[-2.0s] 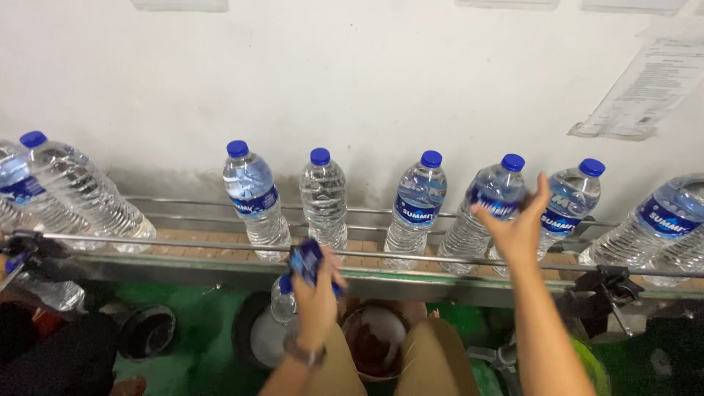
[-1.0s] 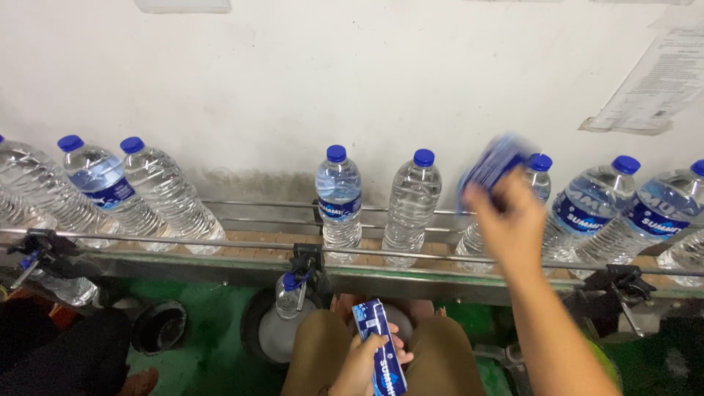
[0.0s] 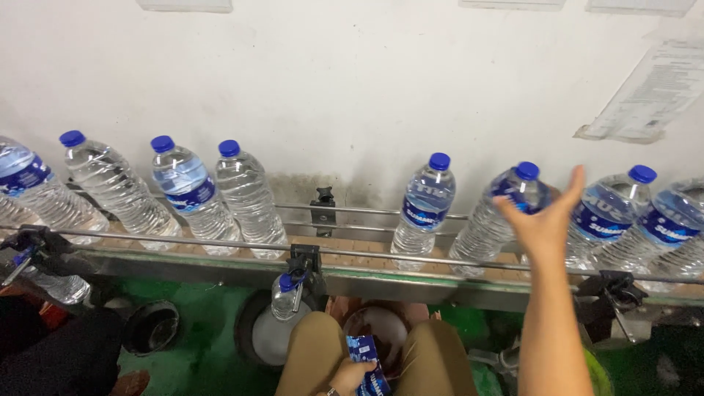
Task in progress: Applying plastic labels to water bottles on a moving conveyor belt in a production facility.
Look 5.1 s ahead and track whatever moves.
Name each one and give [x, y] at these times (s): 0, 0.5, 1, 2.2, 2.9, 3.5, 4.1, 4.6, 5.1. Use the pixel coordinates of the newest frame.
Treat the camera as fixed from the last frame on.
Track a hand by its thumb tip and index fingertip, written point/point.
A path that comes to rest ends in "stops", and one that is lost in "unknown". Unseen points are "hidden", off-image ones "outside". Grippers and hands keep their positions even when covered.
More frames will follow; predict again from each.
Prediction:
stack of blue labels: [367, 363] [365, 349] [355, 334] [338, 309] [364, 357] stops
blue sleeve label: [520, 195] [589, 195] [589, 195] hidden hidden hidden hidden hidden hidden
blue sleeve label: hidden hidden [367, 257] [581, 210] [581, 210] [581, 210] [581, 210] [581, 210] hidden
blue sleeve label: hidden hidden hidden [350, 296] [340, 191] [483, 206] stops
blue sleeve label: hidden hidden hidden hidden hidden hidden hidden [370, 348] [348, 139]
left hand: [376, 361]/[376, 361] [376, 339]/[371, 355] [362, 314]/[366, 316] [348, 290]/[349, 286] [371, 352]/[371, 352] [374, 354]/[375, 355] [378, 340]/[376, 351] [370, 344]/[378, 352] [371, 350]/[376, 351]
right hand: [499, 197]/[582, 170] [523, 220]/[613, 211] [368, 274]/[366, 271] [369, 298]/[357, 295] [337, 204]/[383, 145] [376, 355]/[394, 327] [372, 357]/[368, 356] [371, 342]/[373, 347] [358, 160]/[369, 146]

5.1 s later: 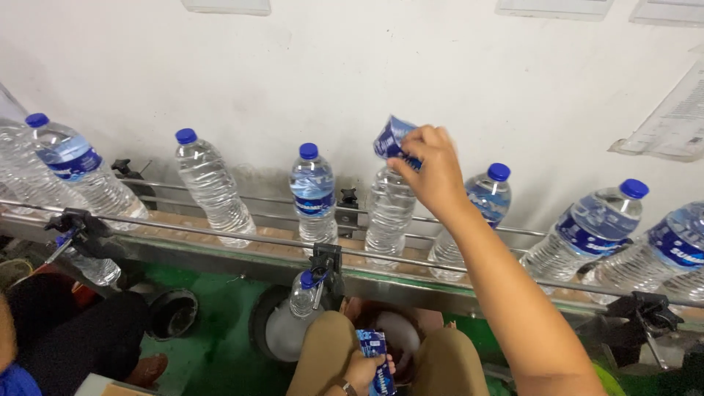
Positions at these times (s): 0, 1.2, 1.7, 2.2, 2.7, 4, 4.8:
blue sleeve label: [398, 143] [553, 234] [553, 234] [553, 234] [553, 234] hidden hidden
blue sleeve label: hidden [382, 334] [317, 152] [365, 195] [424, 213] [638, 235] [638, 235]
blue sleeve label: hidden hidden hidden hidden hidden [388, 362] [439, 203]
left hand: [385, 354]/[390, 356] [377, 336]/[381, 344] [378, 345]/[380, 346] [377, 345]/[373, 351] [378, 346]/[378, 349] [384, 344]/[384, 352] [383, 344]/[388, 347]
right hand: [387, 163]/[398, 150] [387, 330]/[388, 334] [332, 161]/[339, 150] [368, 207]/[413, 166] [412, 228]/[463, 184] [391, 351]/[384, 346] [425, 228]/[426, 212]

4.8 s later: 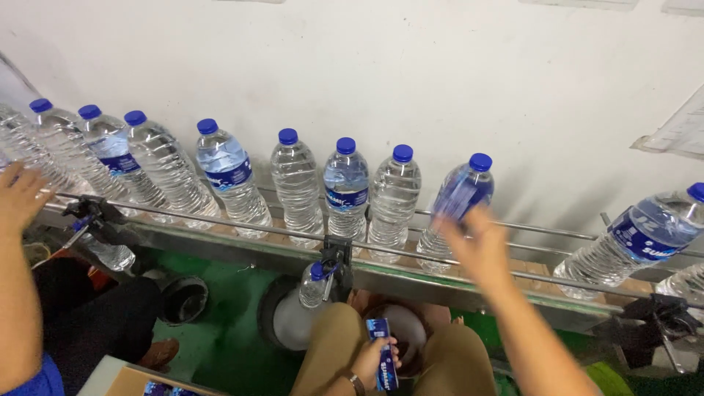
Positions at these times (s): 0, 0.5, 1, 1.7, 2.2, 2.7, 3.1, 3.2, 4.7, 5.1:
stack of blue labels: [382, 352] [381, 350] [381, 349] [389, 353] [388, 354] [389, 351] [408, 316] [408, 315] [419, 305] [424, 311]
blue sleeve label: [460, 198] [451, 188] outside outside outside outside outside outside hidden hidden
blue sleeve label: hidden hidden hidden [461, 149] [504, 191] [546, 219] [577, 228] [590, 229] outside outside
left hand: [391, 338]/[396, 342] [393, 346]/[390, 350] [395, 341]/[385, 354] [402, 353]/[403, 355] [398, 350]/[403, 353] [404, 349]/[403, 350] [419, 312]/[419, 311] [424, 306]/[421, 305] [433, 289]/[428, 295] [440, 294]/[436, 301]
right hand: [439, 224]/[440, 207] [427, 205]/[488, 155] [420, 317]/[432, 299] [451, 165]/[461, 153] [481, 203]/[556, 175] [512, 226]/[607, 203] [542, 238]/[637, 213] [555, 240]/[649, 218] [521, 251]/[607, 231] [475, 296]/[468, 290]

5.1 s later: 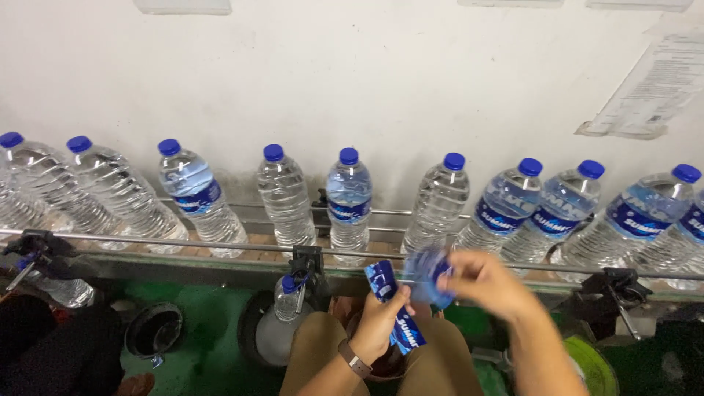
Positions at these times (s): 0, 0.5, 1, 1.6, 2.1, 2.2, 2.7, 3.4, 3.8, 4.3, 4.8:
stack of blue labels: [394, 306] [392, 321] [373, 301] [378, 304] [384, 310] [386, 311] [387, 306] [383, 306] [378, 306] [349, 302] [366, 332]
blue sleeve label: [429, 275] [483, 159] [544, 171] [544, 171] [544, 171] [544, 171] hidden hidden hidden hidden hidden
blue sleeve label: hidden hidden [393, 301] [399, 170] [461, 166] [475, 173] [579, 207] [579, 207] [579, 207] [579, 207] hidden
blue sleeve label: hidden hidden hidden hidden hidden hidden hidden [399, 151] [434, 202] [528, 206] [528, 206]
blue sleeve label: hidden hidden hidden hidden hidden hidden hidden hidden hidden [358, 275] [330, 167]
left hand: [408, 288]/[405, 295] [401, 302]/[400, 300] [380, 280]/[392, 276] [392, 295]/[387, 291] [398, 302]/[393, 298] [401, 304]/[397, 299] [396, 293]/[392, 290] [401, 298]/[398, 302] [390, 294]/[386, 293] [359, 279]/[364, 277] [378, 320]/[377, 322]
right hand: [439, 285]/[433, 280] [489, 170]/[506, 156] [405, 287]/[412, 298] [412, 181]/[426, 150] [461, 178]/[514, 134] [466, 184]/[536, 141] [455, 255]/[518, 233] [395, 169]/[404, 149] [422, 222]/[485, 177] [375, 298]/[364, 293] [339, 186]/[351, 146]

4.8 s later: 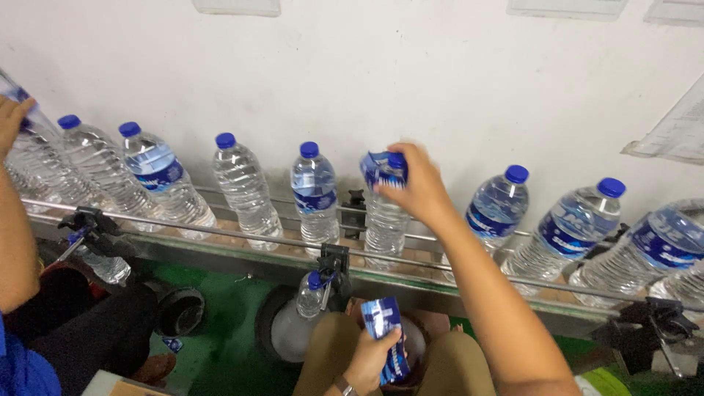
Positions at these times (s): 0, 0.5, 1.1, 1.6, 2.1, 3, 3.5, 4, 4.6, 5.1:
stack of blue labels: [386, 339] [393, 363] [383, 358] [384, 357] [387, 361] [388, 363] [386, 358] [388, 363] [385, 357] [385, 357]
blue sleeve label: [384, 173] [507, 222] [507, 222] [507, 222] [507, 222] [507, 222] [507, 222] hidden hidden hidden
blue sleeve label: hidden hidden hidden [403, 326] [408, 170] [538, 218] stops
blue sleeve label: hidden hidden hidden hidden hidden hidden hidden [433, 304] [504, 196] [625, 226]
left hand: [400, 328]/[398, 329] [406, 357]/[403, 357] [397, 350]/[392, 363] [399, 343]/[402, 357] [398, 360]/[397, 362] [402, 362]/[400, 355] [404, 349]/[401, 357] [399, 342]/[403, 353] [397, 352]/[393, 354] [398, 354]/[395, 353]
right hand: [374, 190]/[389, 152] [423, 248]/[472, 209] [391, 362]/[387, 353] [396, 332]/[398, 337] [409, 182]/[418, 153] [398, 359]/[413, 338] [392, 359]/[391, 354] [416, 315]/[414, 313] [452, 213]/[515, 168] [425, 319]/[442, 298]

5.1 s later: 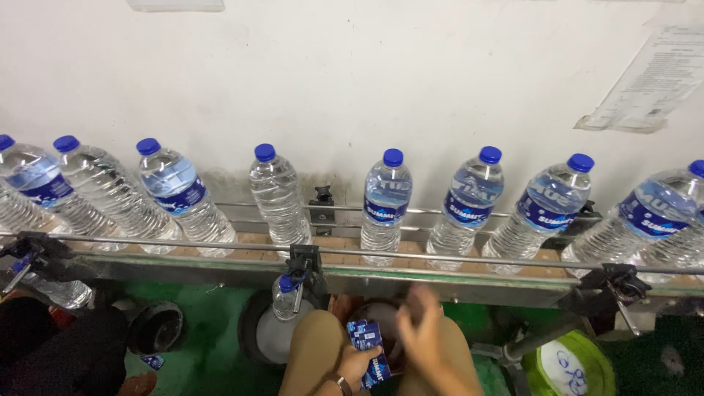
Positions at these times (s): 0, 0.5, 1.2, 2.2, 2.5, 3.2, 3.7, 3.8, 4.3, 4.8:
blue sleeve label: hidden [379, 348] [386, 151] [472, 204] [595, 218] [595, 218] [595, 218] [595, 218] [595, 218] hidden
blue sleeve label: hidden hidden hidden hidden hidden [388, 333] [421, 178] [427, 190] [497, 205] [497, 205]
right hand: [403, 309]/[417, 287] [379, 351]/[375, 352] [377, 164]/[388, 144] [453, 215]/[537, 184] [406, 323]/[429, 297] [381, 339]/[379, 341] [414, 182]/[429, 153] [417, 198]/[458, 147] [456, 255]/[494, 239] [390, 295]/[386, 301]

